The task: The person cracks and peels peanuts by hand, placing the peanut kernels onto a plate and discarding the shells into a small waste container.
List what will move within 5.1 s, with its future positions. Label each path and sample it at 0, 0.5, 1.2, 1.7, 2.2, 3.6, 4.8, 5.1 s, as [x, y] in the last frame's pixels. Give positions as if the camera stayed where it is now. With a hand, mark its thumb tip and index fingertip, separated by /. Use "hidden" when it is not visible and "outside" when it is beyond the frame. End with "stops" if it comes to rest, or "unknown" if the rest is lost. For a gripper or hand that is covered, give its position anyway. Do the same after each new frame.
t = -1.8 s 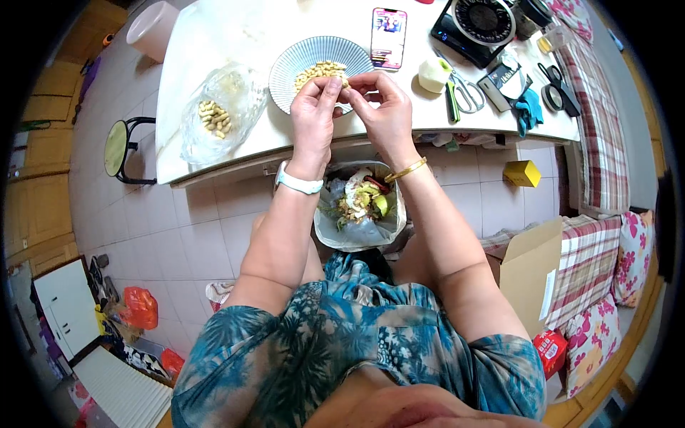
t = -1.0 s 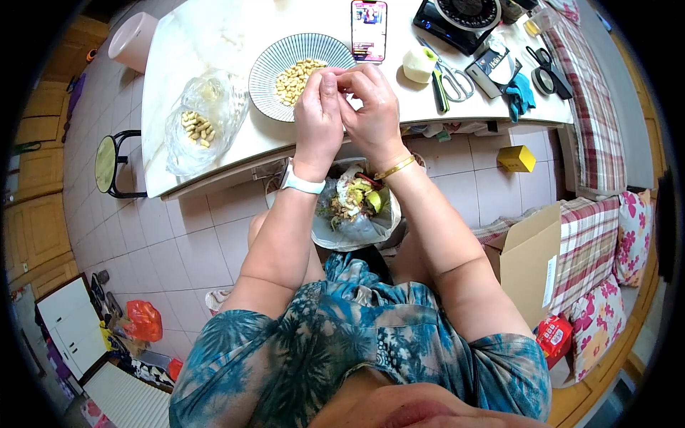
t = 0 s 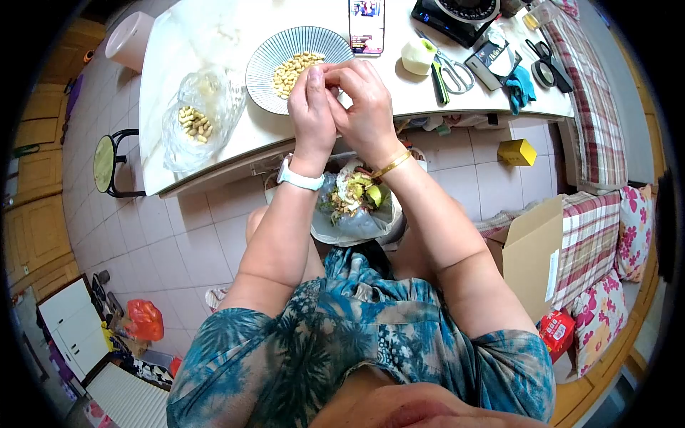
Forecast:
peanut: hidden hidden hidden [322, 74] [318, 82] [319, 86] [310, 91] [313, 88]
left hand: [313, 67]/[339, 71] [316, 69]/[342, 73] [312, 73]/[341, 71] [308, 70]/[328, 64] [307, 72]/[330, 62] [307, 77]/[327, 66] [299, 84]/[320, 73] [305, 85]/[321, 79]

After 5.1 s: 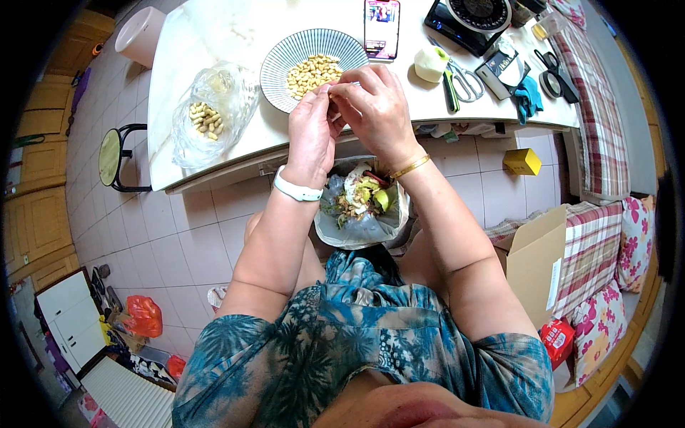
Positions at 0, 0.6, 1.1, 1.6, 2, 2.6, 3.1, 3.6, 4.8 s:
peanut: [330, 90] [334, 94] [335, 89] [335, 95] [339, 92] [338, 91] [339, 89] [341, 87] [349, 85]
left hand: [321, 87]/[337, 82] [330, 90]/[344, 81] [330, 87]/[347, 83] [325, 86]/[341, 87] [329, 84]/[344, 86] [332, 84]/[341, 87] [308, 85]/[323, 83] [341, 88]/[342, 87] [349, 95]/[350, 91]
right hand: [341, 100]/[339, 90] [348, 100]/[345, 90] [346, 96]/[347, 87] [345, 90]/[347, 84] [366, 78]/[355, 73] [344, 95]/[349, 89] [336, 126]/[336, 123] [354, 96]/[344, 97] [354, 91]/[358, 82]

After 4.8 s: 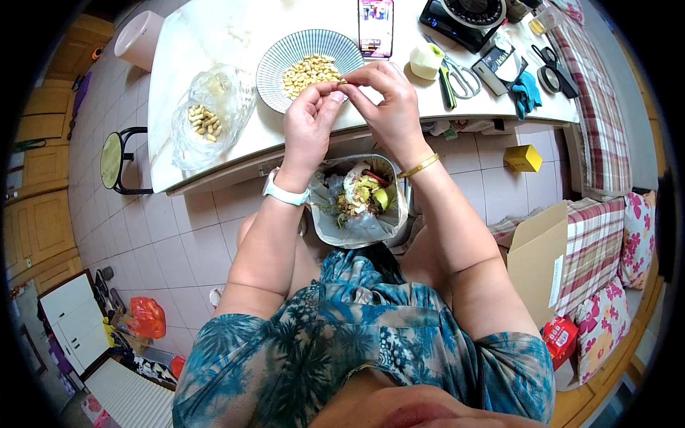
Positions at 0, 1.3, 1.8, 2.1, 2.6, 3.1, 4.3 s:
peanut: [341, 85] [326, 91] [324, 95] [332, 92] [337, 87] [330, 93] [341, 91]
left hand: [342, 94]/[343, 90] [331, 92]/[340, 96] [314, 92]/[340, 106] [313, 89]/[340, 103] [371, 173]/[368, 159] [325, 89]/[348, 102] [333, 99]/[349, 109]
right hand: [347, 89]/[351, 81] [339, 103]/[338, 95] [334, 105]/[334, 96] [336, 100]/[337, 90] [337, 94]/[339, 85] [338, 102]/[339, 91] [341, 96]/[346, 90]

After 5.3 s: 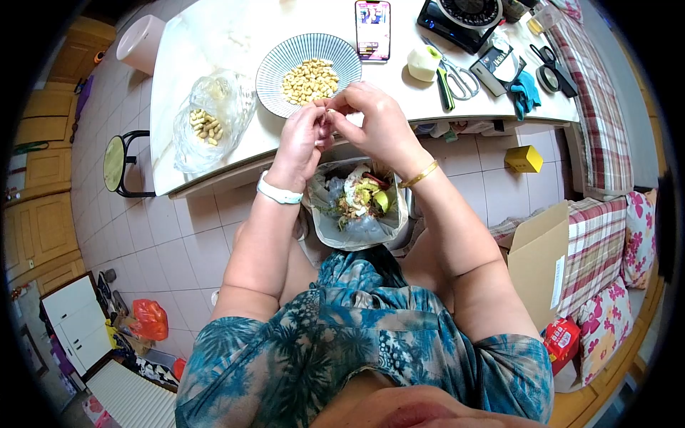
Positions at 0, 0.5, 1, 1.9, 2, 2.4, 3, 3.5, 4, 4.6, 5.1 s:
peanut: [324, 108] [314, 96] hidden hidden hidden hidden hidden hidden hidden hidden hidden
left hand: [319, 103]/[334, 106] [313, 99]/[325, 109] [339, 113]/[352, 125] [322, 111]/[353, 100] [322, 110]/[353, 99] [321, 103]/[353, 91] [315, 94]/[347, 82] [310, 98]/[344, 89] [318, 99]/[345, 97] [367, 157]/[371, 150] [370, 182]/[371, 183]
right hand: [336, 118]/[341, 111] [356, 175]/[356, 169] [349, 110]/[354, 107] [287, 179]/[282, 110] [283, 192]/[274, 122] [298, 163]/[293, 122] [336, 124]/[334, 118] [333, 126]/[328, 114] [339, 128]/[336, 120] [337, 142]/[335, 136] [343, 146]/[341, 143]

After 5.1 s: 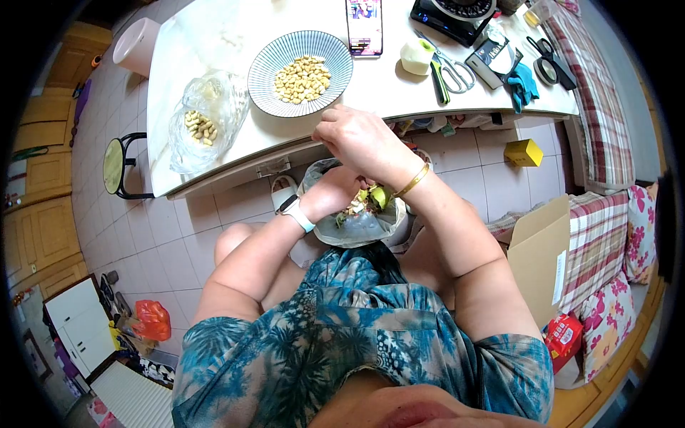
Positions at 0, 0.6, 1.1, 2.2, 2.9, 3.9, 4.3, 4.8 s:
left hand: [364, 178]/[366, 179] [350, 184]/[363, 182] [337, 155]/[349, 157] [318, 135]/[337, 153] stops
right hand: [334, 142]/[332, 139] [334, 147]/[336, 144] [341, 148]/[338, 142] [336, 170]/[335, 162] stops

